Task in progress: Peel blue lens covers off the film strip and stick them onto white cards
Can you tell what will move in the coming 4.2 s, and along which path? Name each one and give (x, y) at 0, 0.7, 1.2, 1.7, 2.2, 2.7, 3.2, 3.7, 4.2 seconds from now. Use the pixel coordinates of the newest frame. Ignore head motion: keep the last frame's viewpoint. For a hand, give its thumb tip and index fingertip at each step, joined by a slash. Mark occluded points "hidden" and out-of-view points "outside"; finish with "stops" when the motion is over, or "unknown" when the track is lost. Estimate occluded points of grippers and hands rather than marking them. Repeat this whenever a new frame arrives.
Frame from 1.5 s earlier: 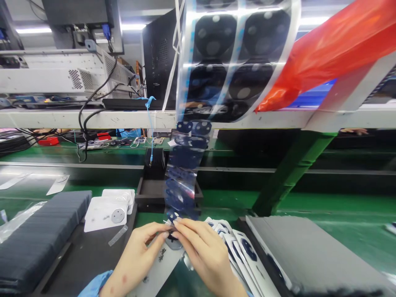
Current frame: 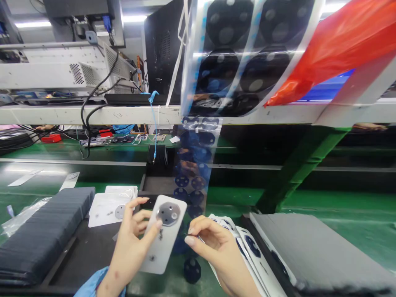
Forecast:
white card: (162, 235) (198, 255) (196, 255) (195, 256) (195, 257) (195, 254) (202, 253) (201, 255) (197, 256)
blue lens cover: (191, 237) (188, 232) (187, 233) (187, 233) (186, 233) (185, 230) (193, 235) stops
left hand: (159, 218)/(145, 202) (181, 236)/(174, 228) (184, 238)/(176, 231) (183, 239)/(177, 233) (183, 240)/(177, 233) (179, 233)/(173, 234) (188, 239)/(176, 244) (191, 244)/(174, 240) (190, 246)/(181, 233)
right hand: (186, 237)/(191, 238) (190, 227)/(195, 235) (190, 228)/(194, 236) (189, 228)/(194, 236) (190, 228)/(194, 237) (184, 231)/(189, 227) (183, 230)/(186, 229) (196, 224)/(189, 237) (181, 236)/(192, 230)

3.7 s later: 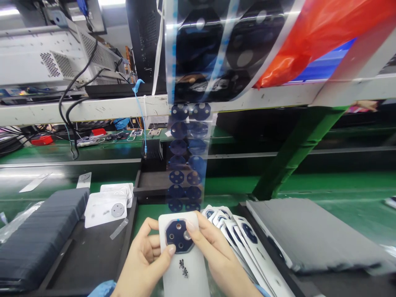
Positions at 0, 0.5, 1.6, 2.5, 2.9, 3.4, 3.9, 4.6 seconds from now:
white card: (183, 262) (182, 262) (179, 254) (224, 246) (241, 244) stops
white card: (106, 212) (106, 212) (106, 212) (115, 203) (122, 213) (157, 246) (143, 237) (149, 250)
blue lens cover: (180, 236) (182, 235) (186, 228) hidden hidden (223, 218) stops
blue lens cover: hidden hidden hidden (173, 240) (175, 238) (173, 243) (164, 231) (172, 231)
clear film strip with blue covers: (187, 171) (187, 171) (187, 171) (187, 171) (189, 178) (191, 175) (182, 174) (177, 174)
left hand: (182, 242)/(166, 238) (181, 245)/(173, 229) (161, 236)/(159, 221) (117, 199)/(113, 199) (124, 202)/(125, 204) (167, 221)/(169, 228) (158, 216)/(156, 223) (158, 221)/(162, 226)
right hand: (186, 221)/(180, 234) (173, 233)/(185, 226) (195, 218)/(194, 226) (196, 215)/(202, 199) (199, 195)/(204, 197) (179, 234)/(175, 216) (175, 238)/(164, 240) (177, 231)/(163, 234)

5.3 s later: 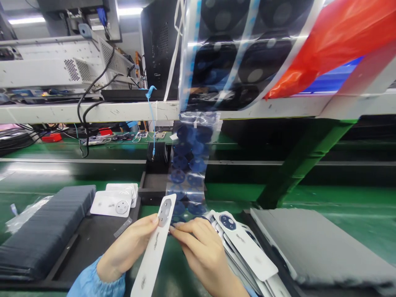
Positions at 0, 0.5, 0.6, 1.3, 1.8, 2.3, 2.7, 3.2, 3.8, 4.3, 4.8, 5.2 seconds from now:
white card: (155, 245) (154, 246) (154, 246) (152, 234) (170, 247) (179, 258) (183, 263) (183, 263) (183, 264) (184, 265) (184, 265) (183, 260)
blue lens cover: (174, 229) (174, 232) (174, 232) (186, 262) (189, 233) (186, 241) (188, 240) (187, 243) (188, 242) (188, 243) (188, 243) (185, 239)
left hand: (164, 219)/(170, 224) (164, 221)/(173, 224) (163, 219)/(171, 222) (154, 204)/(156, 205) (169, 222)/(170, 222) (178, 236)/(177, 228) (180, 246)/(185, 230) (181, 247)/(187, 231) (180, 249)/(187, 232) (180, 249)/(187, 232) (178, 252)/(186, 235) (179, 246)/(184, 241)
right hand: (183, 231)/(171, 233) (184, 231)/(176, 242) (182, 231)/(174, 234) (189, 265)/(198, 270) (191, 236)/(191, 216) (190, 232)/(192, 231) (193, 233)/(197, 227) (191, 235)/(195, 230) (190, 232)/(195, 229) (191, 234)/(195, 230) (191, 234)/(195, 231) (187, 237)/(190, 217)

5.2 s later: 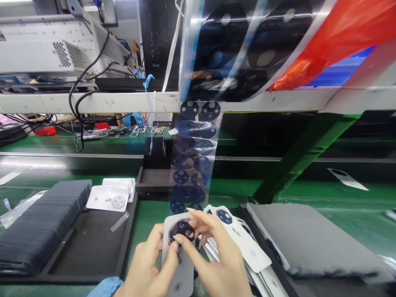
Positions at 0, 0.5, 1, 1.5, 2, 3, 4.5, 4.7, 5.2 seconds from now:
white card: (180, 257) (181, 251) (184, 257) (181, 255) (182, 255) (173, 233) (239, 239) stops
white card: (108, 200) (108, 200) (108, 200) (108, 200) (108, 200) (108, 200) (116, 194) (139, 210) (167, 246)
blue lens cover: (182, 233) (180, 231) (179, 231) (176, 229) (179, 233) (167, 213) (219, 215) stops
clear film strip with blue covers: (192, 171) (192, 171) (192, 171) (192, 171) (192, 171) (192, 171) (192, 171) (188, 177) (191, 180)
left hand: (176, 241)/(181, 236) (183, 236)/(178, 233) (183, 238)/(180, 219) (177, 236)/(179, 217) (176, 238)/(183, 235) (166, 218)/(166, 208) (118, 184)/(118, 185) (143, 197)/(143, 201) (174, 226)/(172, 228)
right hand: (184, 232)/(188, 212) (180, 232)/(194, 205) (189, 218)/(183, 229) (174, 238)/(173, 228) (176, 221)/(176, 235) (171, 234)/(179, 201) (202, 250)/(197, 221) (190, 255)/(187, 227) (200, 257)/(184, 255)

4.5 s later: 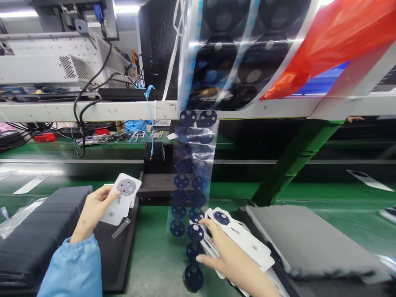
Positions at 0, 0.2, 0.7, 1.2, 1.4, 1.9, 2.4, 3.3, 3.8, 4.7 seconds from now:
white card: (120, 199) (143, 214) (171, 250) (158, 222) (159, 244) (171, 244) (168, 244) (171, 248) (174, 248) (182, 247)
blue lens cover: (195, 252) (192, 253) (200, 256) (201, 269) (183, 236) (174, 222) (173, 223) (171, 225) (175, 231) (181, 222)
clear film strip with blue covers: (192, 183) (190, 181) (194, 182) (191, 171) stops
left hand: (121, 189)/(120, 190) (146, 201)/(145, 206) (177, 229)/(174, 232) (164, 207)/(162, 212) (163, 214)/(164, 213) (164, 227)/(169, 212) (164, 228)/(172, 213) (165, 232)/(173, 218) (181, 236)/(172, 229) (171, 229)/(172, 239)
right hand: (205, 254)/(199, 225) (192, 260)/(189, 231) (203, 261)/(187, 259) (207, 252)/(216, 260) (186, 228)/(194, 231) (177, 219)/(184, 218) (177, 219)/(184, 219) (175, 222)/(181, 226) (167, 222)/(172, 215) (184, 210)/(179, 212)

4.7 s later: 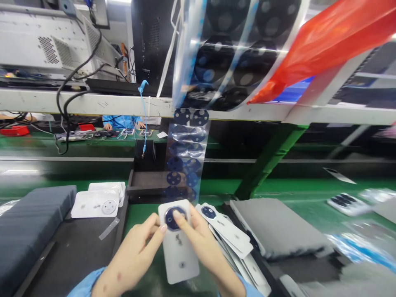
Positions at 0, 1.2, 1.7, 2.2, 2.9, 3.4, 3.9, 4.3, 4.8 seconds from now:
white card: (179, 242) (230, 229) stops
white card: (95, 205) (95, 205) (95, 208) (100, 203) (168, 244) (171, 247) stops
blue lens cover: (175, 218) (216, 219) stops
blue lens cover: hidden (194, 252) (188, 267) (178, 247) (168, 228) stops
clear film strip with blue covers: (185, 169) (191, 175) (184, 163) stops
left hand: (165, 226)/(166, 235) (172, 221)/(168, 231) (109, 206)/(107, 197) (106, 196)/(102, 197) (157, 216)/(161, 205) (154, 229)/(160, 210) (156, 229)/(160, 212) (156, 233)/(164, 213) (166, 230)/(172, 213)
right hand: (178, 206)/(173, 209) (202, 258)/(187, 255) (188, 263)/(188, 226) unknown

